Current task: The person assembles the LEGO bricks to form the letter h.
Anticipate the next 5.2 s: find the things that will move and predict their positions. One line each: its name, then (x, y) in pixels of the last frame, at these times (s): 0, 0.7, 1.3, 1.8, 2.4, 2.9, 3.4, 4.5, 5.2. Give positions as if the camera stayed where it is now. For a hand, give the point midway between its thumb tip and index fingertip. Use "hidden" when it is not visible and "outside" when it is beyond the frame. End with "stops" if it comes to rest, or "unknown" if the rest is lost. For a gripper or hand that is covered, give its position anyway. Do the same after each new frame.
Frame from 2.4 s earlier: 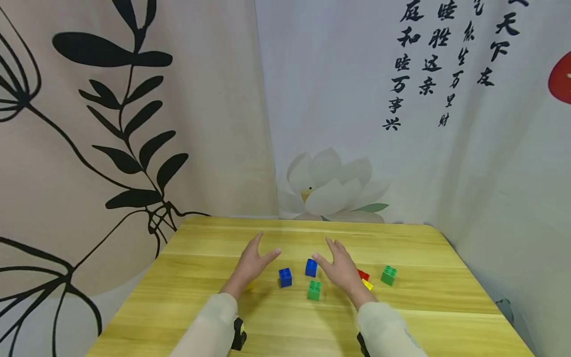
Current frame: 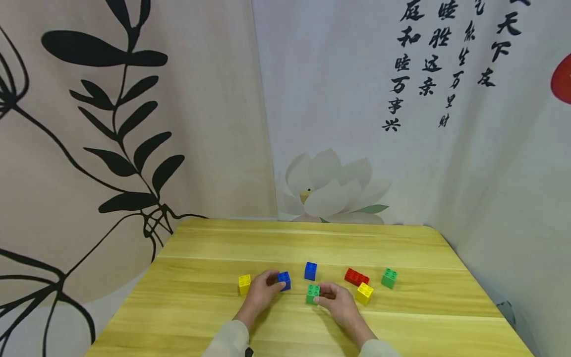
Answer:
green square brick: (313, 295) (311, 294) (305, 295) (293, 296) (291, 298) stops
left hand: (277, 277) (276, 269) (275, 268) (276, 271) (281, 277) (284, 281) (285, 282) (287, 283) (283, 280)
right hand: (310, 292) (308, 290) (302, 292) (290, 292) (288, 292) (287, 292) (286, 293) (287, 295) (290, 296)

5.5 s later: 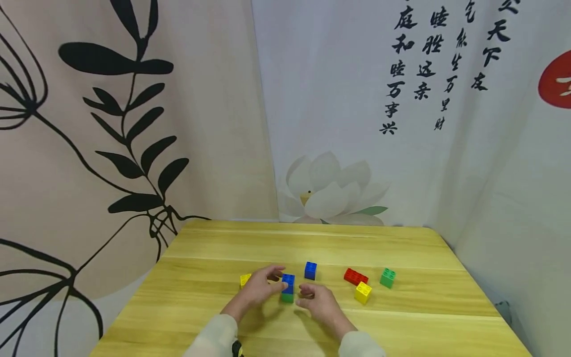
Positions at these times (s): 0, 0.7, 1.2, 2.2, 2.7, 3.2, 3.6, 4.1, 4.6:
yellow square brick: (362, 293) (362, 293) (362, 293) (362, 293) (362, 293) (363, 289) (362, 291) (352, 298) (340, 300)
green square brick: (387, 278) (387, 278) (387, 278) (387, 278) (387, 278) (387, 277) (387, 277) (382, 272) (355, 273)
left hand: (282, 275) (287, 253) (304, 246) (342, 275) (352, 285) (357, 290) (356, 294) (346, 298) (334, 299)
right hand: (292, 293) (305, 268) (329, 251) (384, 258) (387, 271) (384, 273) (385, 273) (379, 268) (352, 269)

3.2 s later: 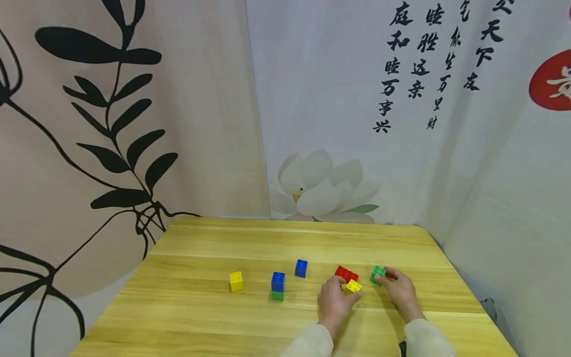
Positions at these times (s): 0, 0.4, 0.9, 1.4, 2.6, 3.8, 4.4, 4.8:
yellow square brick: (353, 288) (352, 290) (343, 297) (331, 299) (330, 303) stops
green square brick: (377, 276) (378, 276) (373, 271) (346, 272) (332, 289) stops
left hand: (348, 289) (347, 293) (337, 296) (325, 298) stops
right hand: (375, 271) (375, 272) (370, 266) (343, 268) (327, 286) (325, 287) (324, 287) (325, 292)

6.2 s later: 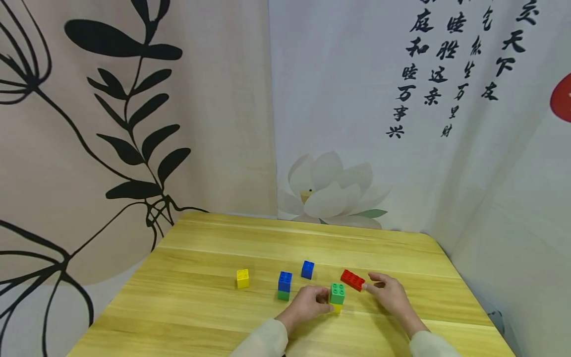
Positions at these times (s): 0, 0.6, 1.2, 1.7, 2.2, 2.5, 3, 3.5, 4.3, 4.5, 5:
blue square brick: (285, 282) (285, 282) (285, 282) (285, 282) (286, 282) (286, 281) (289, 284) (294, 285) (311, 288) (315, 290) (320, 292)
green square brick: (284, 296) (284, 296) (284, 296) (284, 296) (284, 296) (284, 296) (287, 299) (292, 300) (309, 303) (313, 305) (318, 306)
long red brick: (352, 280) (352, 280) (352, 280) (353, 279) (354, 280) (355, 279) (351, 275) (346, 267) (336, 267) (336, 269) (334, 273)
left hand: (329, 302) (325, 277) (289, 246) (279, 263) (280, 274) (279, 276) (283, 280) (289, 281) (306, 285) (309, 286) (315, 286)
right hand: (361, 279) (358, 279) (357, 279) (355, 281) (356, 283) (357, 282) (353, 277) (347, 269) (337, 268) (336, 269) (334, 273)

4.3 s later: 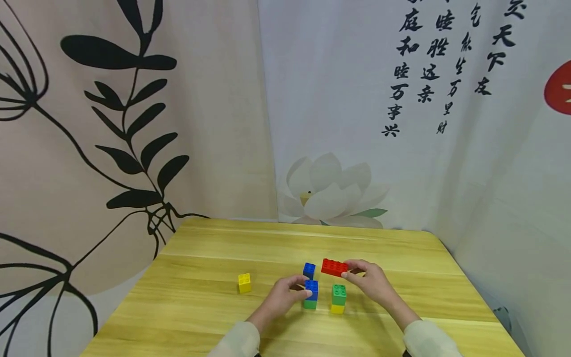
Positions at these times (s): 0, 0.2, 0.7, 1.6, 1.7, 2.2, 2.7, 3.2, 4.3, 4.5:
blue square brick: (311, 290) (315, 292) (320, 293) (320, 298) stops
long red brick: (335, 268) (334, 269) (332, 274) (329, 283) stops
right hand: (337, 268) (336, 269) (334, 274) (330, 281) stops

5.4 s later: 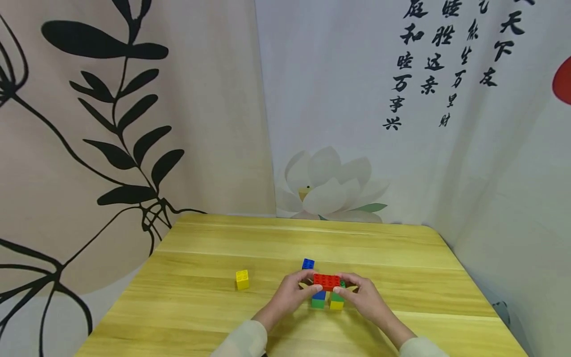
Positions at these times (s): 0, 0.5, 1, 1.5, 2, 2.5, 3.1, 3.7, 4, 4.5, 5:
blue square brick: (308, 264) (308, 264) (308, 264) (308, 264) (308, 264) (311, 271) (308, 273) (304, 263) (307, 257) (317, 265) (322, 275)
left hand: (316, 279) (316, 280) (313, 282) (292, 268) (299, 262) (304, 265) (302, 269) (297, 260) (300, 252) (310, 259) (317, 270)

